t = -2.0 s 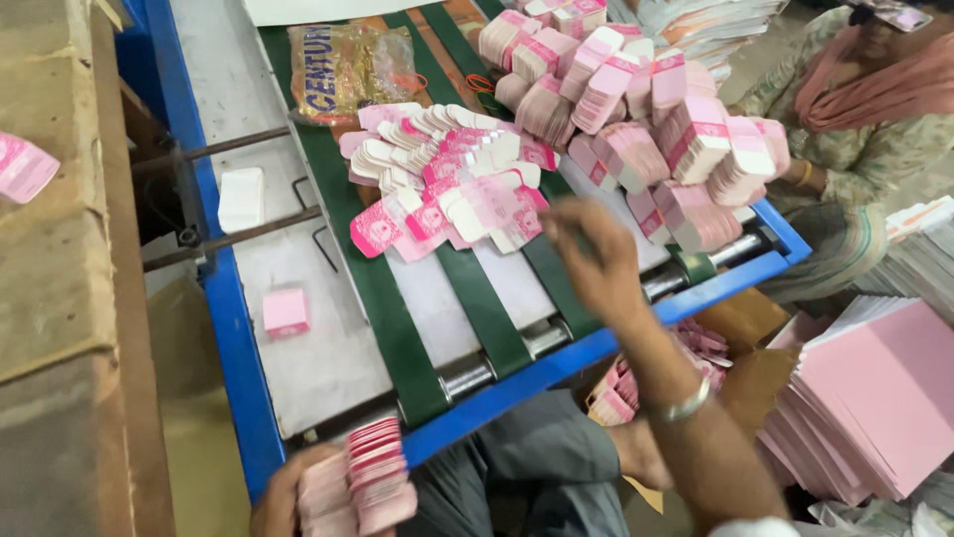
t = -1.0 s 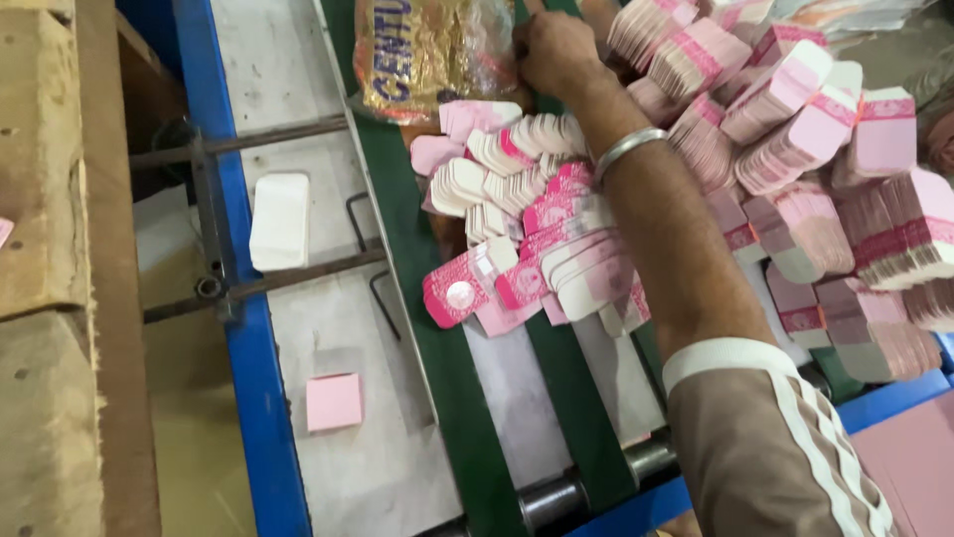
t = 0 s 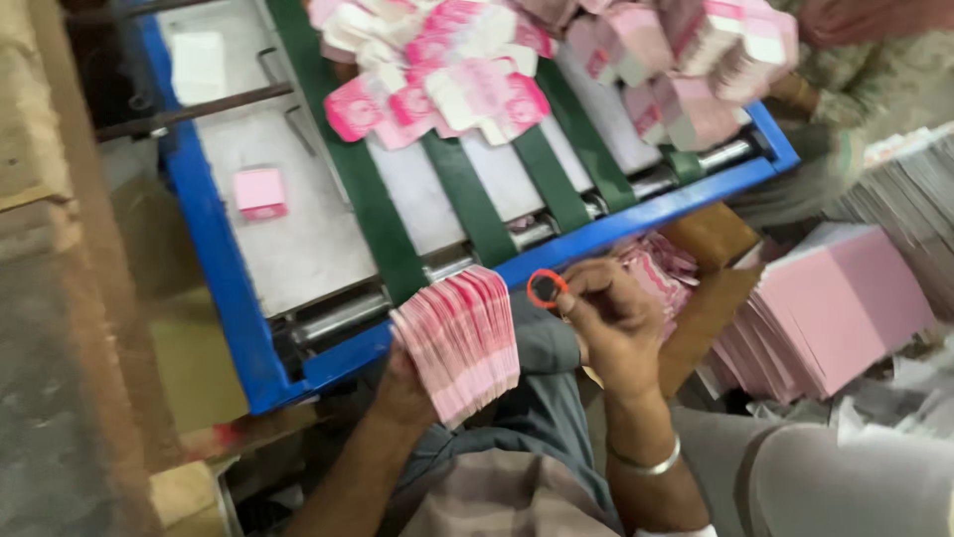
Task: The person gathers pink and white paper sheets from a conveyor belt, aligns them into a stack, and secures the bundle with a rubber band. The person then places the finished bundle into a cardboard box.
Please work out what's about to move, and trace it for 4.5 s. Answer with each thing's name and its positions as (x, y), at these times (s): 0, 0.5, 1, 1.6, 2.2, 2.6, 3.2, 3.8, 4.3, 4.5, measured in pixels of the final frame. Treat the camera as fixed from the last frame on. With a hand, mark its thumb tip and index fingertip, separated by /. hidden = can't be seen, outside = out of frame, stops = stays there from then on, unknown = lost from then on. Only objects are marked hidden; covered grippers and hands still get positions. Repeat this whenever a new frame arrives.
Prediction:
stack of pink and white paper sheets: (459, 343) (553, 426) (533, 431) (532, 421) (519, 386) (524, 371) (513, 365) (525, 408) (510, 406) (512, 426)
orange rubber band: (547, 289) (627, 383) (611, 411) (568, 463) (546, 441) (571, 414) (559, 397) (590, 424) stops
left hand: (402, 333)/(457, 307) (503, 421)/(569, 383) (519, 440)/(538, 396) (535, 446)/(523, 395) (513, 388)/(509, 361) (507, 371)/(515, 341) (473, 359)/(514, 336) (484, 405)/(530, 375) (466, 390)/(512, 378) (476, 385)/(525, 385)
right hand: (559, 299)/(567, 294) (613, 380)/(621, 381) (642, 399)/(634, 401) (587, 533)/(568, 491) (540, 513)/(532, 475) (560, 470)/(560, 443) (568, 420)/(572, 398) (593, 409)/(597, 406) (581, 423)/(580, 412) (591, 416)/(589, 415)

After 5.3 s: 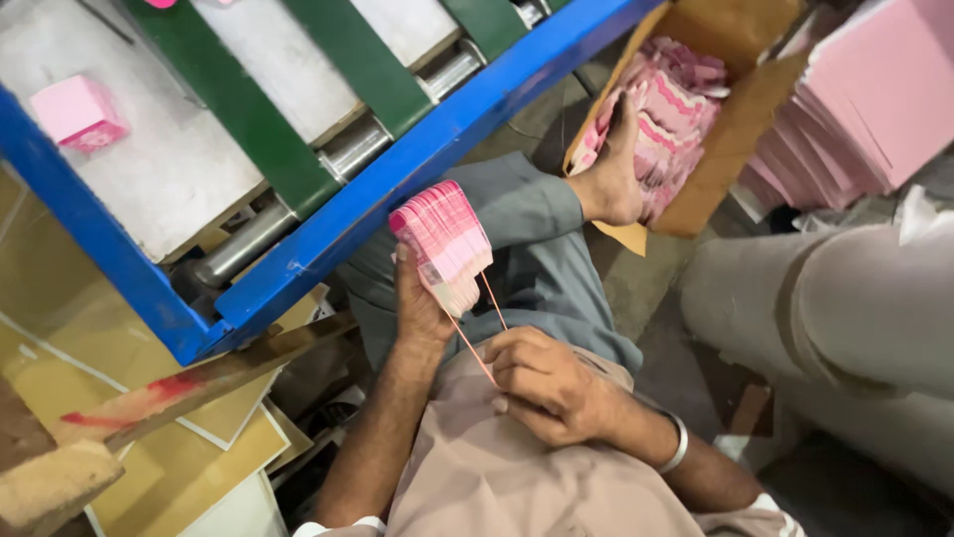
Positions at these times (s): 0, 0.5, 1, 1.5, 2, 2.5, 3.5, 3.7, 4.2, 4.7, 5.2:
stack of pink and white paper sheets: (443, 243) (451, 243) (491, 280) (500, 319) (504, 333) (496, 319) (470, 233) (472, 239) (453, 303) (458, 341) (465, 346)
orange rubber band: (480, 328) (503, 299) (555, 275) (547, 262) (531, 284) (499, 330) (498, 276) (503, 286) (517, 315) (538, 335) (538, 323)
left hand: (398, 250)/(437, 222) (404, 242)/(443, 217) (437, 269)/(496, 242) (455, 304)/(514, 279) (489, 333)/(502, 297) (495, 340)/(485, 302) (457, 223)/(460, 221) (444, 231)/(463, 219) (424, 267)/(464, 256) (460, 305)/(484, 305) (478, 314)/(488, 326)
right hand: (491, 402)/(493, 388) (523, 325)/(527, 333) (585, 248)/(591, 265) (589, 259)/(548, 256) (549, 262)/(547, 268) (527, 388)/(506, 350) (503, 333)/(486, 296) (511, 293)/(503, 266) (538, 329)/(552, 327) (586, 348)/(585, 337) (585, 323)/(590, 318)

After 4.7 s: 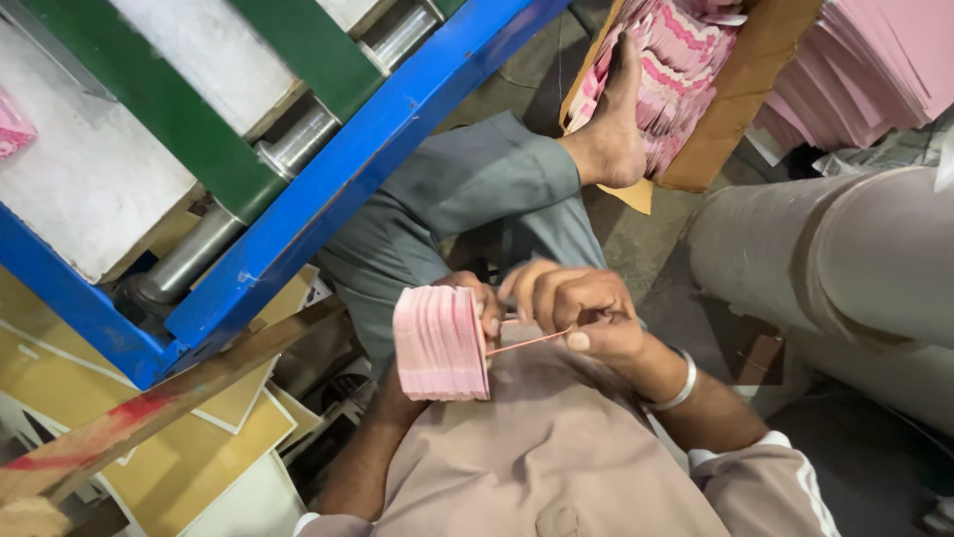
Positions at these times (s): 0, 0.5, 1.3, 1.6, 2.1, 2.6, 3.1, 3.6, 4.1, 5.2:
stack of pink and white paper sheets: (441, 343) (449, 349) (479, 382) (501, 372) (521, 394) (530, 395) (489, 358) (467, 237) (437, 224) (440, 216)
orange rubber band: (523, 336) (527, 319) (542, 347) (530, 305) (549, 356) (557, 423) (523, 346) (496, 283) (473, 230) hidden
left hand: (441, 305)/(468, 303) (460, 315)/(473, 326) (431, 368)/(503, 346) (463, 370)/(523, 335) (509, 417)/(530, 360) (519, 424)/(530, 368) (492, 378)/(477, 328) (479, 246)/(449, 225) (433, 216)/(420, 202) (439, 235)/(421, 200)
right hand: (575, 350)/(575, 335) (576, 317)/(582, 311) (608, 312)/(571, 322) (539, 284)/(534, 287) (600, 375)/(566, 361) (606, 494)/(566, 425) (547, 436)/(523, 384) (489, 271)/(494, 263) (479, 285)/(467, 261) (458, 324)/(448, 273)

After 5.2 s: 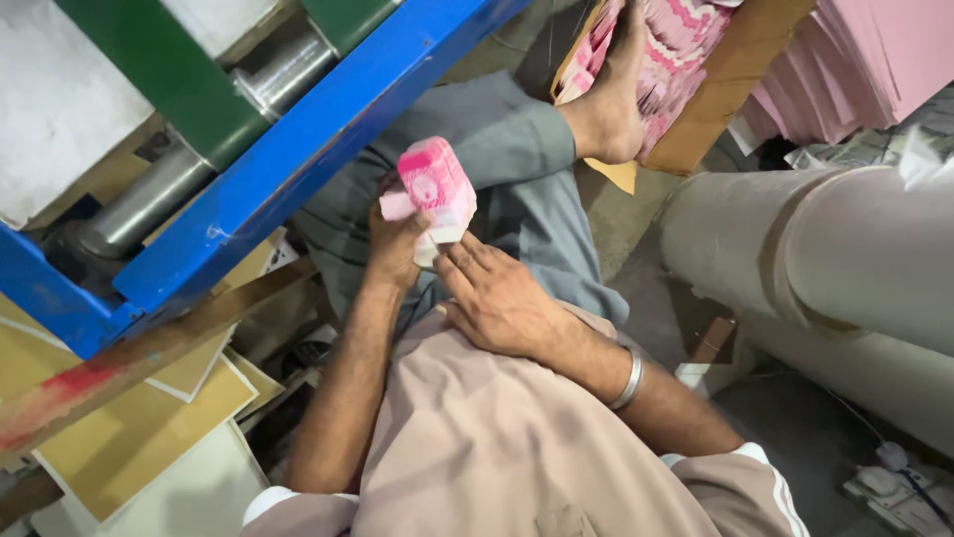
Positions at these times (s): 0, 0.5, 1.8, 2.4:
stack of pink and white paper sheets: (432, 194) (442, 187) (497, 246) (482, 227)
left hand: (430, 214)/(412, 173) (457, 216)/(427, 158) (519, 295)/(487, 213) (475, 259)/(477, 201)
right hand: (444, 313)/(438, 258) (501, 251)/(509, 236) (537, 257)/(530, 250) (520, 265)/(513, 267)

